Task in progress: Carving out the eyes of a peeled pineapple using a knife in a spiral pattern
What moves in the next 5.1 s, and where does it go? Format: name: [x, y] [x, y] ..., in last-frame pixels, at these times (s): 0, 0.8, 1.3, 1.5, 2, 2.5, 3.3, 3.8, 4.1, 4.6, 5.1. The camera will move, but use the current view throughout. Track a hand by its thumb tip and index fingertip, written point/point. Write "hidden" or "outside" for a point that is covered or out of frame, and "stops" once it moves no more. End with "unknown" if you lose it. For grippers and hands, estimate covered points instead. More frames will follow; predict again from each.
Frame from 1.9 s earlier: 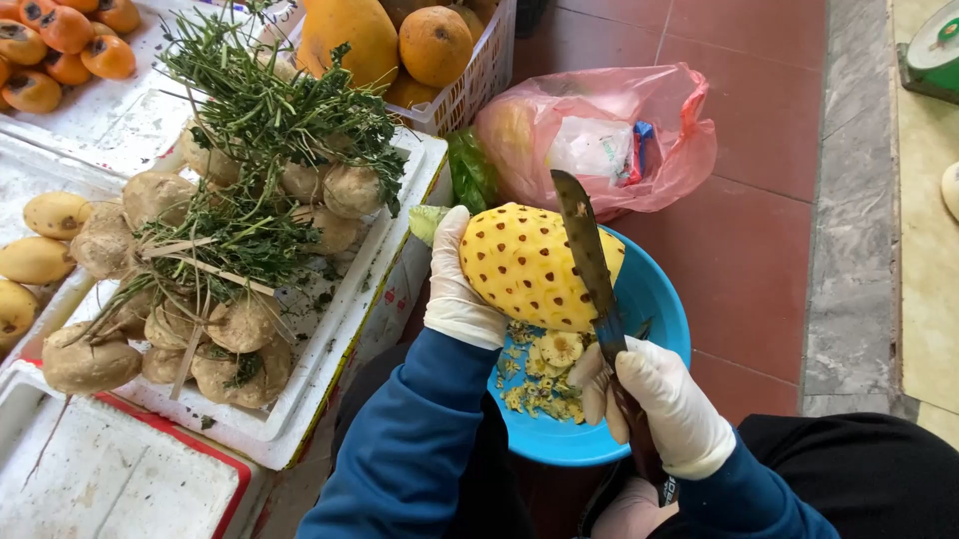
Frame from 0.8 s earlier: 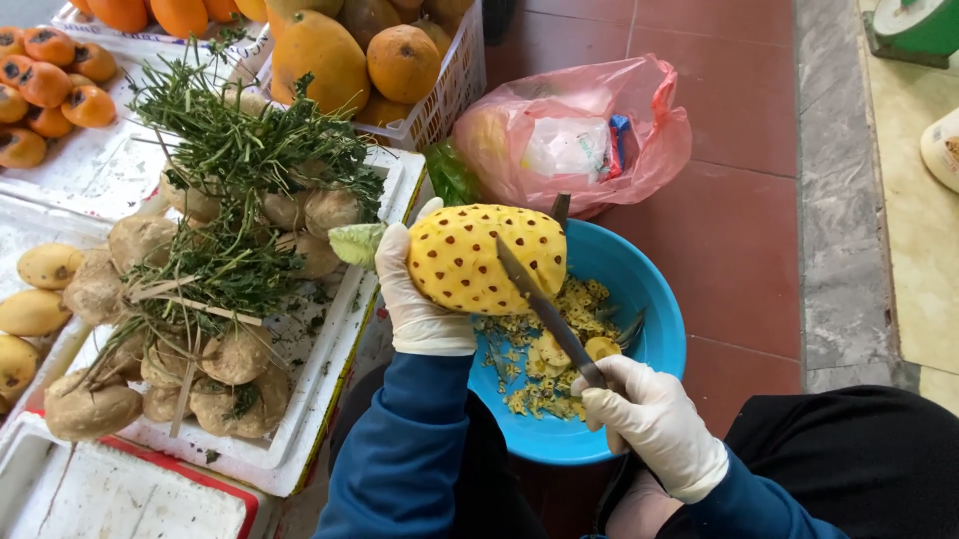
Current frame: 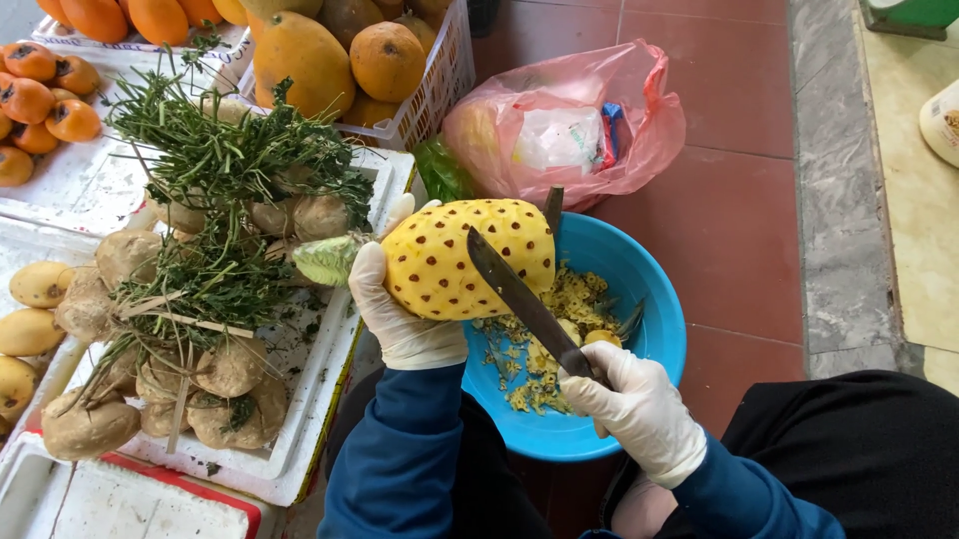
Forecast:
peeled yellow pineapple: [466, 259] [477, 266] [461, 263] [460, 262] [473, 271] [490, 274] [449, 262] [454, 268] [462, 270] [449, 269] [454, 279]
large dark knife with wooden handle: [548, 329] [542, 319] [571, 340] [568, 343] [571, 336] [566, 313] [553, 332] [540, 336] [535, 319] [586, 352] [577, 352]
left hand: [370, 252]/[407, 205] [390, 262]/[420, 202] [369, 250]/[413, 203] [366, 250]/[412, 203] [381, 251]/[427, 201] [402, 254]/[442, 202] [354, 251]/[402, 202] [359, 261]/[386, 235] [364, 268]/[396, 229] [354, 251]/[406, 204] [362, 250]/[418, 205]
right hand: [564, 376]/[565, 382] [553, 354]/[536, 357] [598, 358]/[544, 409] [596, 358]/[544, 408] [596, 351]/[543, 404] [589, 324]/[539, 381] [574, 381]/[571, 378] [558, 384]/[559, 382] [556, 371]/[548, 372] [617, 366]/[559, 424] [605, 366]/[553, 426]

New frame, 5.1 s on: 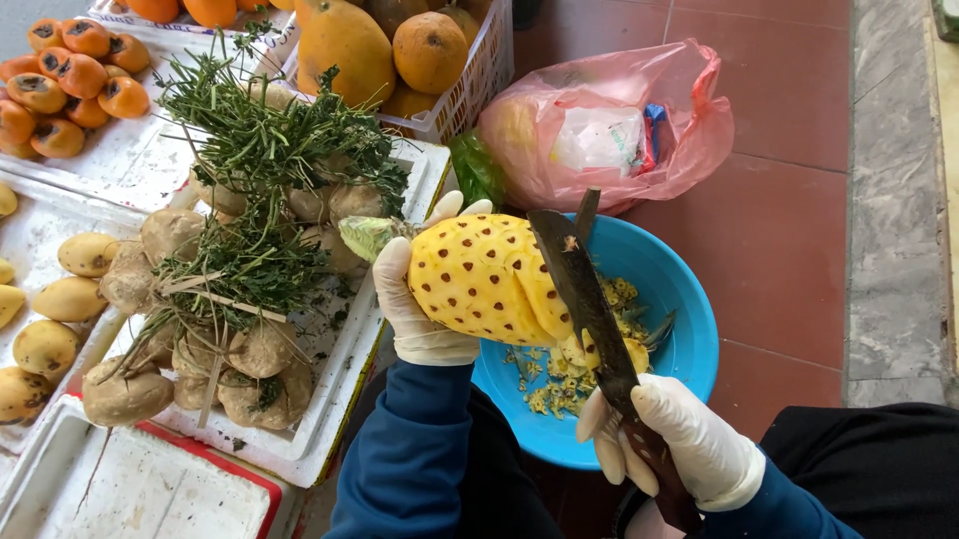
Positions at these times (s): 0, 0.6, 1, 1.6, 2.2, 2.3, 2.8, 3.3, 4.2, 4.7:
peeled yellow pineapple: [490, 279] [504, 266] [486, 263] [499, 270] [479, 263] [477, 257] [480, 252] [496, 261] [498, 266] [502, 268]
large dark knife with wooden handle: [611, 362] [638, 436] [590, 337] [581, 326] [627, 418] [629, 379] [575, 345] [592, 350] [584, 344] [604, 354]
left hand: [401, 243]/[458, 201] [417, 242]/[454, 199] [397, 238]/[443, 204] [411, 244]/[456, 205] [397, 239]/[438, 217] [397, 235]/[457, 213] [393, 232]/[447, 216] [402, 235]/[460, 227] [396, 235]/[452, 226] [392, 234]/[447, 222]
right hand: [641, 380]/[580, 436] [604, 391]/[582, 409] [608, 384]/[601, 388] [594, 367]/[590, 377] [616, 370]/[599, 411] [625, 356]/[597, 384] [589, 391]/[596, 389] [604, 393]/[611, 372] [591, 385]/[595, 371] [626, 393]/[584, 408]

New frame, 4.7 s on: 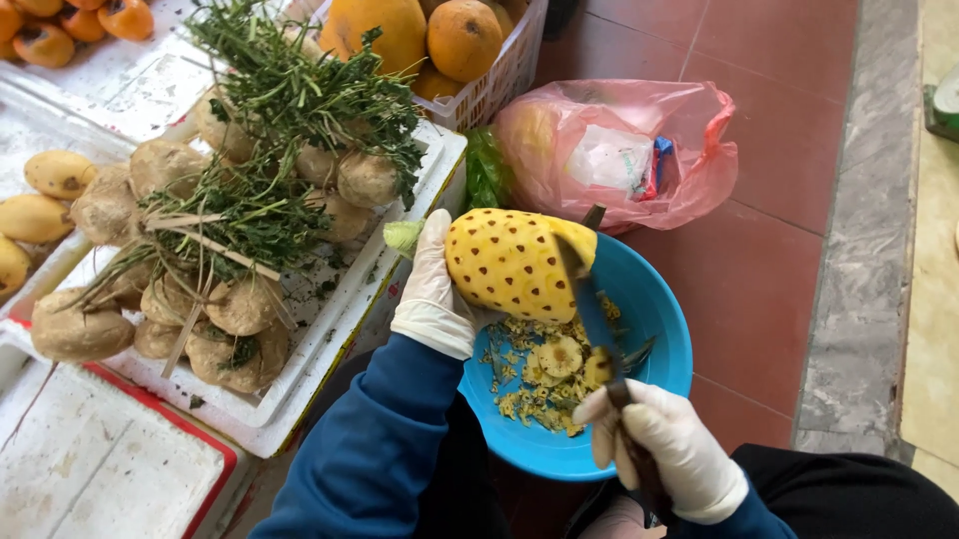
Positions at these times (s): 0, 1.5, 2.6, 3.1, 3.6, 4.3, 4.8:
peeled yellow pineapple: [517, 265] [530, 265] [517, 264] [530, 272] [546, 271] [528, 264] [528, 269]
large dark knife with wooden handle: [608, 367] [572, 382] [577, 356] [572, 346] [580, 340] [617, 369] [609, 367]
left hand: [413, 210]/[467, 210] [425, 214]/[475, 212] [433, 219]/[480, 221] [443, 222]/[487, 216] [459, 229]/[495, 202] [440, 216]/[481, 212] [440, 218]/[475, 212]
right hand: [629, 408]/[578, 417] [580, 411]/[567, 411] [575, 397]/[582, 383] [573, 393]/[577, 390] [584, 381]/[563, 377] [641, 381]/[573, 424] [629, 381]/[566, 424]

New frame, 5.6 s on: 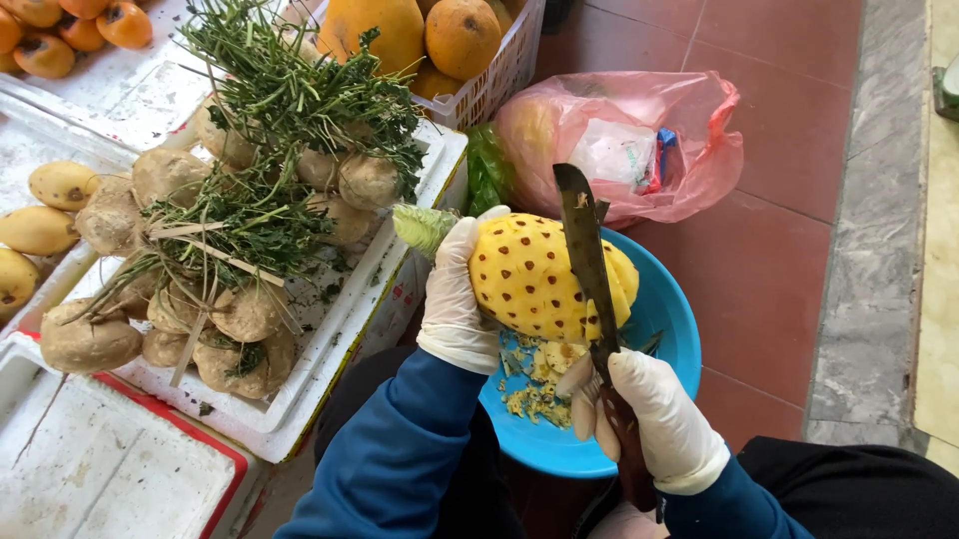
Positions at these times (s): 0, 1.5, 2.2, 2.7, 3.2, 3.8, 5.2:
peeled yellow pineapple: [548, 277] [509, 257] [522, 259] [554, 271] [511, 265] [504, 266] [528, 280]
large dark knife with wooden handle: [604, 332] [545, 343] [537, 345] [539, 335] [587, 366] [573, 364] [579, 357]
left hand: [466, 222]/[502, 207] [419, 234]/[450, 199] [431, 251]/[462, 200] [473, 286]/[488, 229] [419, 247]/[457, 202] [408, 248]/[447, 204] [446, 277]/[469, 227]
right hand: [618, 347]/[562, 394] [562, 398]/[557, 399] [550, 397]/[547, 405] [554, 388]/[532, 394] [616, 385]/[541, 435] [603, 385]/[527, 436] [606, 383]/[525, 430]

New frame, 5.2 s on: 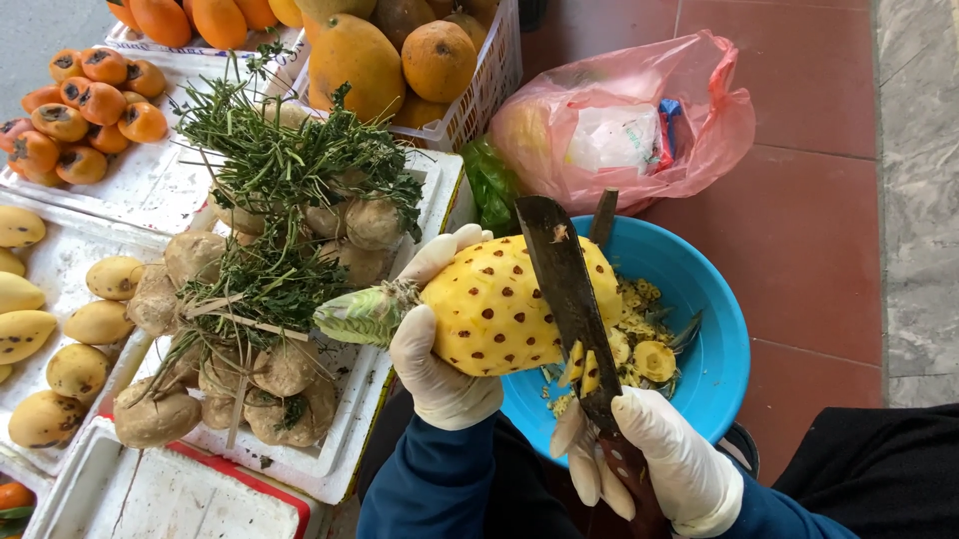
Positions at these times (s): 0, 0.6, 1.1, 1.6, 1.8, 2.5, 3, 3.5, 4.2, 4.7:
peeled yellow pineapple: [512, 304] [526, 305] [505, 278] [498, 274] [498, 274] [507, 278] [510, 284] [500, 283] [506, 294] [528, 304]
large dark knife with wooden handle: [592, 364] [601, 352] [547, 366] [543, 357] [544, 357] [538, 359] [541, 348] [577, 364] [578, 361] [582, 342]
left hand: [428, 318]/[448, 262] [471, 328]/[472, 259] [414, 275]/[437, 235] [405, 275]/[431, 235] [404, 278]/[428, 237] [417, 299]/[445, 236] [434, 310]/[444, 244] [409, 281]/[433, 238] [422, 300]/[433, 258] [450, 303]/[472, 248]
right hand: [622, 387]/[551, 445] [626, 357]/[559, 416] [569, 420]/[571, 419] [566, 410]/[567, 414] [567, 411]/[568, 411] [559, 411]/[570, 427] [561, 394]/[537, 401] [607, 379]/[550, 439] [607, 378]/[545, 438] [607, 359]/[539, 425]

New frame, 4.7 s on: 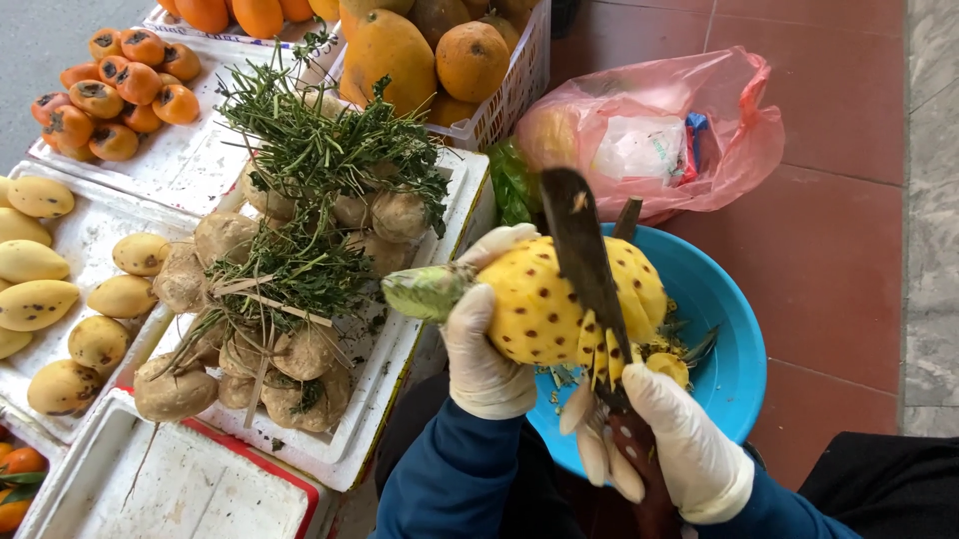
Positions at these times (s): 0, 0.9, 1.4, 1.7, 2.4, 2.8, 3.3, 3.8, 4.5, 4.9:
peeled yellow pineapple: [566, 301] [537, 272] [540, 271] [547, 272] [559, 273] [552, 279] [553, 279] [554, 282] [563, 291] [579, 296]
large dark knife with wooden handle: [611, 344] [569, 360] [564, 360] [560, 354] [567, 352] [610, 371] [602, 372] [599, 372] [606, 361] [608, 342]
left hand: [490, 294]/[511, 242] [447, 264]/[469, 230] [451, 267]/[472, 232] [461, 272]/[477, 229] [491, 295]/[496, 236] [460, 267]/[485, 232] [461, 263]/[486, 232] [466, 266]/[489, 230] [483, 278]/[510, 233] [506, 283]/[530, 236]
right hand: [638, 362]/[562, 425] [589, 413]/[585, 412] [580, 407]/[580, 414] [577, 407]/[583, 418] [587, 403]/[563, 409] [636, 382]/[571, 443] [628, 382]/[567, 441] [624, 386]/[565, 440] [630, 379]/[561, 435] [635, 356]/[563, 410]

